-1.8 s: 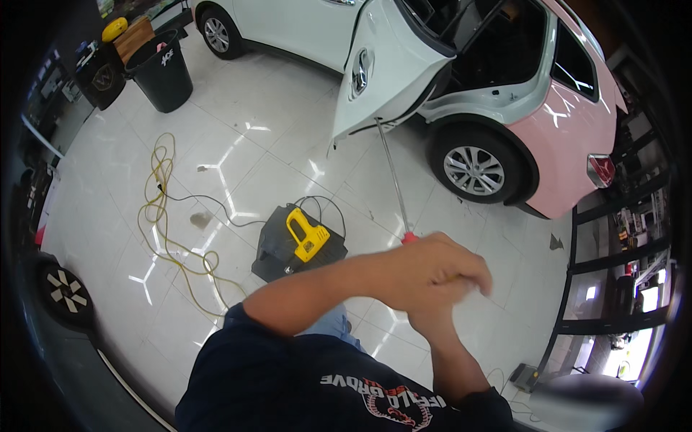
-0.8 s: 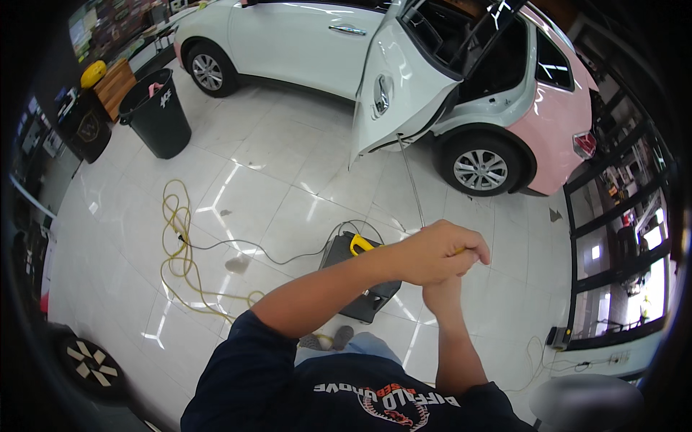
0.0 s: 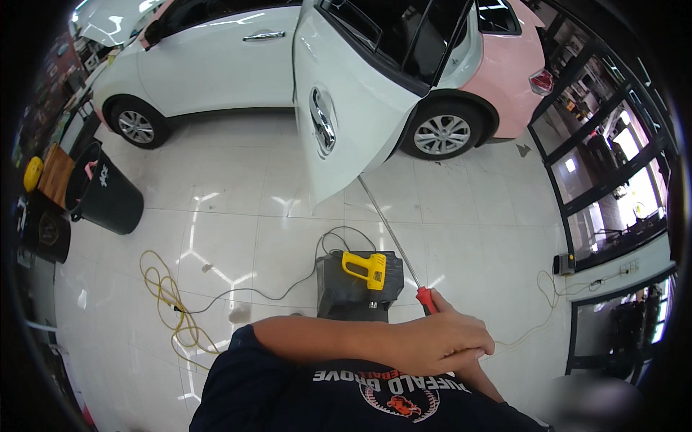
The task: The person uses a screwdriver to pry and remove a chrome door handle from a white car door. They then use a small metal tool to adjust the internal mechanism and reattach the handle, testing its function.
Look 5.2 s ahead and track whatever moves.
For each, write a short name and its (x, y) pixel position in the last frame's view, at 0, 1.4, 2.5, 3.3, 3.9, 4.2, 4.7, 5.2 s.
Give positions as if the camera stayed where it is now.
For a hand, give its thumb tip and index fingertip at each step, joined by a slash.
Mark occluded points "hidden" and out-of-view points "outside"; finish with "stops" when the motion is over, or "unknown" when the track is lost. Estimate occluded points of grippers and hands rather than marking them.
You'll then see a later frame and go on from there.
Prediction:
long screwdriver with red and black handle: (416, 281) (432, 271) (428, 259) (416, 265) (422, 268) (431, 273) (422, 272) (423, 272)
small black and yellow screwdriver: hidden (423, 351) hidden (445, 345) (439, 338) (446, 332) (438, 327) (437, 324)
left hand: (476, 357)/(485, 353) (415, 336)/(433, 320) (416, 235)/(423, 237) (400, 235)/(410, 236) (333, 147)/(346, 125) (334, 146)/(348, 131) (326, 143)/(341, 128) (328, 141)/(342, 130)
right hand: (424, 330)/(435, 291) (444, 315)/(446, 282) (445, 313)/(456, 292) (464, 316)/(434, 314) (455, 317)/(455, 299) (461, 318)/(464, 304) (449, 316)/(459, 300) (454, 310)/(452, 300)

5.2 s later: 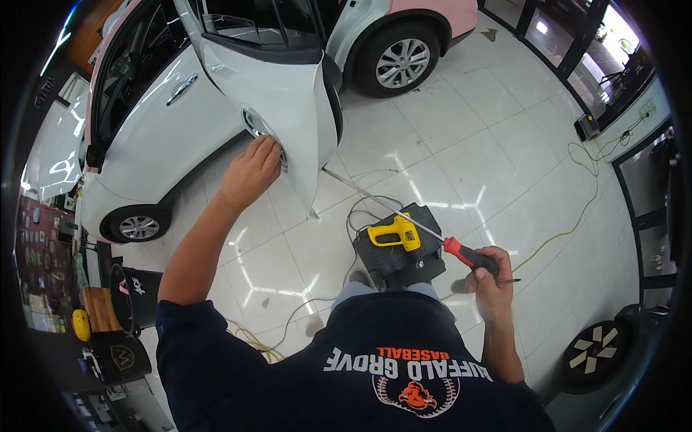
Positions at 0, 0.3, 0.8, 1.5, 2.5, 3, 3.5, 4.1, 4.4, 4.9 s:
small black and yellow screwdriver: (474, 284) (477, 288) (467, 285) (472, 279) (469, 284) (469, 282) (473, 276) (477, 268) (473, 277) (473, 270)
left hand: (274, 163)/(277, 146) (271, 166)/(273, 149) (276, 143)/(279, 149) (271, 141)/(271, 151) stops
right hand: (484, 263)/(481, 251) (479, 263)/(478, 253) (480, 264)/(481, 251) (480, 254)/(477, 242) (480, 245)/(472, 236) (471, 261)/(472, 242) (475, 250)/(475, 240) (477, 257)/(484, 241) (475, 253)/(477, 241) (478, 250)/(479, 238)

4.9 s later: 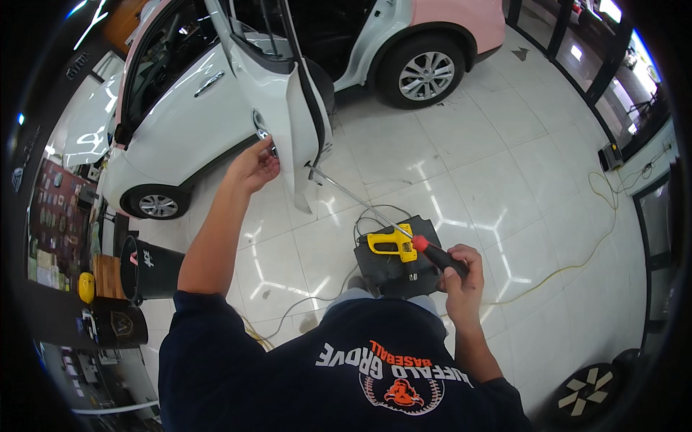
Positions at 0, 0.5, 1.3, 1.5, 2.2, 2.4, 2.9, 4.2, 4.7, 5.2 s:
small black and yellow screwdriver: (442, 285) (432, 281) (427, 277) (429, 291) (430, 311) (429, 309) (430, 299) (445, 282) (443, 280) hidden
left hand: (270, 137)/(269, 152) (270, 139)/(271, 153) (388, 233)/(396, 233) (403, 215)/(413, 222) (276, 140)/(280, 151) (276, 134)/(278, 143) (276, 136)/(278, 145) (270, 138)/(271, 152) (270, 137)/(273, 150) (267, 136)/(270, 146)
right hand: (451, 265)/(454, 253) (454, 265)/(460, 253) (456, 264)/(459, 251) (464, 262)/(460, 249) (450, 282)/(456, 258) (452, 279)/(456, 259) (448, 277)/(457, 257) (454, 264)/(458, 251) stops

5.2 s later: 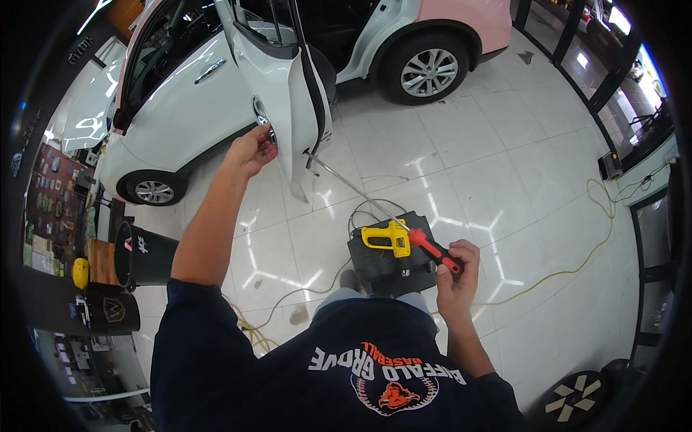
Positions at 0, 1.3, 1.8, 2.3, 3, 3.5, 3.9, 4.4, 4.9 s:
long screwdriver with red and black handle: (403, 227) (374, 243) (374, 245) (410, 229) (408, 225) (414, 222) (410, 219) (412, 217) (416, 217)
small black and yellow screwdriver: hidden (414, 285) (407, 249) (457, 219) stops
left hand: (266, 122)/(269, 133) (350, 210)/(361, 211) (353, 210)/(361, 212) (370, 210)/(381, 214) (277, 122)/(279, 128) (274, 122)/(274, 131) (269, 123)/(270, 136) stops
right hand: (448, 261)/(454, 246) (422, 263)/(421, 264) (411, 242)/(415, 241) (462, 252)/(444, 251) (447, 262)/(452, 249) (454, 258)/(457, 244) (456, 253)/(461, 238) stops

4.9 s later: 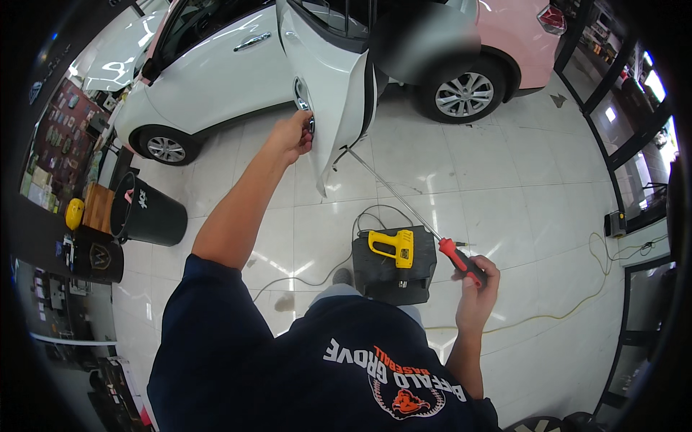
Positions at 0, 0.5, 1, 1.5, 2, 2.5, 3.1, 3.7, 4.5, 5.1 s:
left hand: (310, 111)/(310, 124) (310, 135)/(316, 117) (308, 133)/(316, 120) (311, 130)/(320, 118) (307, 133)/(316, 119) (307, 132)/(315, 117) (310, 133)/(308, 116) (309, 108)/(309, 119) stops

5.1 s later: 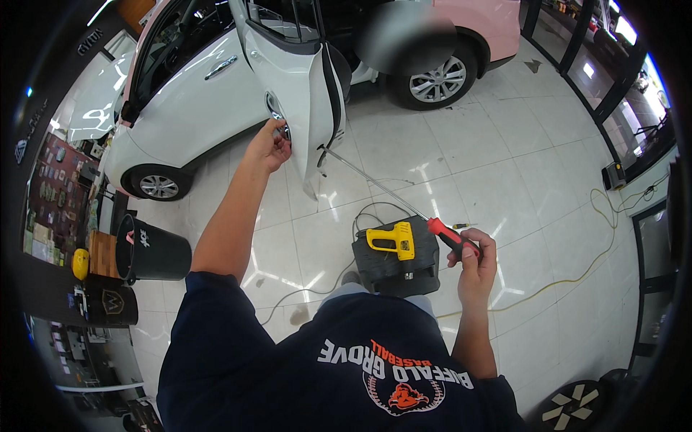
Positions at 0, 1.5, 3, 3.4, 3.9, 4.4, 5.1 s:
left hand: (284, 118)/(280, 133) (281, 131)/(284, 140) (270, 265)/(270, 264) (265, 206)/(266, 201) (274, 136)/(276, 117) (284, 157)/(285, 140) (298, 285)/(307, 278)
right hand: (461, 250)/(467, 236) (457, 266)/(465, 238) (390, 350)/(391, 340) (383, 332)/(384, 328) (403, 346)/(403, 345) (368, 350)/(370, 349) (329, 355)/(331, 352)

